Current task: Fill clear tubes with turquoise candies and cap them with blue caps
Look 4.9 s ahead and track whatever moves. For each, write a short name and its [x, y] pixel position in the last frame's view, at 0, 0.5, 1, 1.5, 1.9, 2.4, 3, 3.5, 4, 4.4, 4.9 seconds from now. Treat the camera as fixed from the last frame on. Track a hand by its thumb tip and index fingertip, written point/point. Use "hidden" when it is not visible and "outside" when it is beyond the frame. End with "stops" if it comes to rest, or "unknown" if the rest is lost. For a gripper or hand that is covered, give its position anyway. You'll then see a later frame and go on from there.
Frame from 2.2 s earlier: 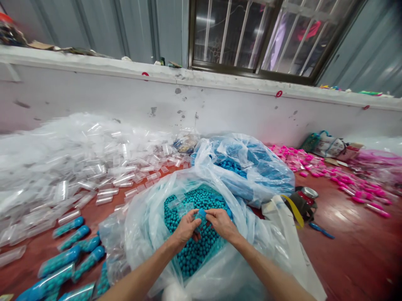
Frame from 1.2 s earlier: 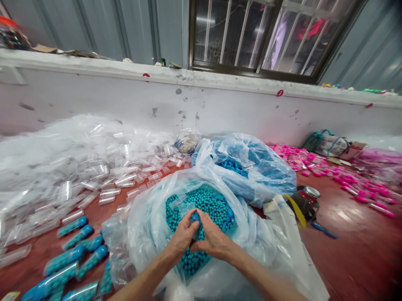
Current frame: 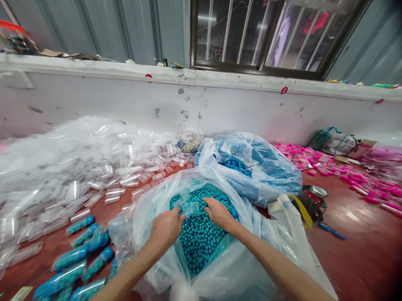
clear candy tube: [183, 209] [193, 203] [200, 215] [208, 227] [200, 223] [193, 229] [196, 225] [194, 229] [196, 231] [197, 235] [196, 232]
blue cap: hidden hidden hidden hidden hidden hidden [203, 217] [200, 218] [200, 221] [201, 225] [198, 222]
left hand: [180, 214]/[178, 215] [201, 211]/[200, 208] unknown
right hand: [207, 210]/[203, 201] [225, 223]/[220, 219] [225, 198]/[219, 198] unknown

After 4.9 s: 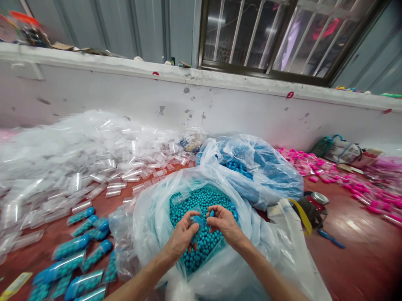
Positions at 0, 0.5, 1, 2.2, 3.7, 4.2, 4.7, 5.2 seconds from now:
clear candy tube: [195, 229] [195, 233] [188, 234] [67, 265] stops
blue cap: [197, 220] [194, 220] [187, 221] hidden hidden hidden [50, 268] [50, 268]
clear candy tube: hidden hidden hidden [205, 217] hidden [197, 234] [193, 241] [191, 238]
left hand: [201, 222]/[199, 215] [200, 221]/[198, 216] [189, 224]/[189, 221] [203, 219]/[204, 214] unknown
right hand: [206, 219]/[206, 210] [189, 251]/[190, 216] [187, 253]/[190, 217] [212, 223]/[207, 218] [226, 216]/[220, 214] [225, 207]/[222, 202] [236, 227]/[232, 227] [225, 218]/[222, 213]

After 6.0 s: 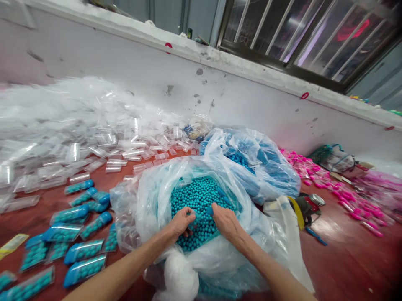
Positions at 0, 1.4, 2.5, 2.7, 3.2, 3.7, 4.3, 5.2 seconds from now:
clear candy tube: [191, 222] [194, 215] [110, 231] [93, 234] stops
blue cap: [210, 211] [199, 207] [101, 227] [82, 231] stops
clear candy tube: hidden hidden hidden hidden hidden [178, 193] [191, 221] [195, 220]
left hand: [199, 213]/[194, 216] [201, 211]/[198, 201] [122, 203]/[127, 190] [157, 198]/[162, 195] [184, 190]/[188, 189] [181, 197]/[186, 191] [196, 226]/[194, 227] [205, 210]/[199, 214]
right hand: [211, 215]/[209, 215] [203, 208]/[202, 194] [200, 225]/[196, 209] [202, 218]/[198, 209] [205, 209]/[199, 194] [209, 202]/[206, 203] [222, 205]/[219, 199] [220, 215]/[220, 215]

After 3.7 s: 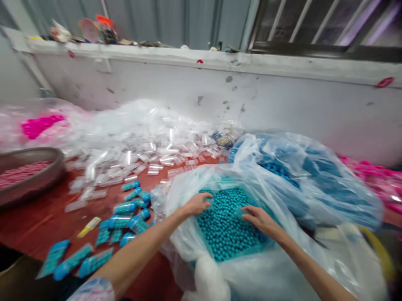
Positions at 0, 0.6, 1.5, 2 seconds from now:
clear candy tube: [208, 201] [222, 232] [228, 232] [229, 232]
left hand: [211, 205]/[217, 199] [227, 239]/[225, 239] [238, 224]/[230, 226] [238, 225]/[232, 225]
right hand: [241, 216]/[239, 216] [257, 221]/[253, 214] [255, 233]/[255, 232] [254, 224]/[253, 218]

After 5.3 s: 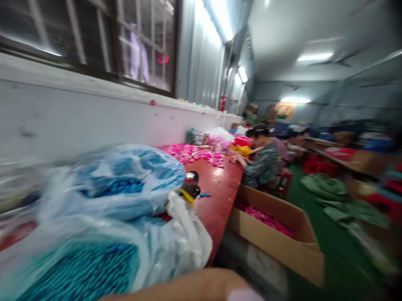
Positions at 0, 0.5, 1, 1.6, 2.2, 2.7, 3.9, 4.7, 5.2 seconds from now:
blue cap: hidden hidden hidden hidden hidden [96, 281] hidden hidden outside

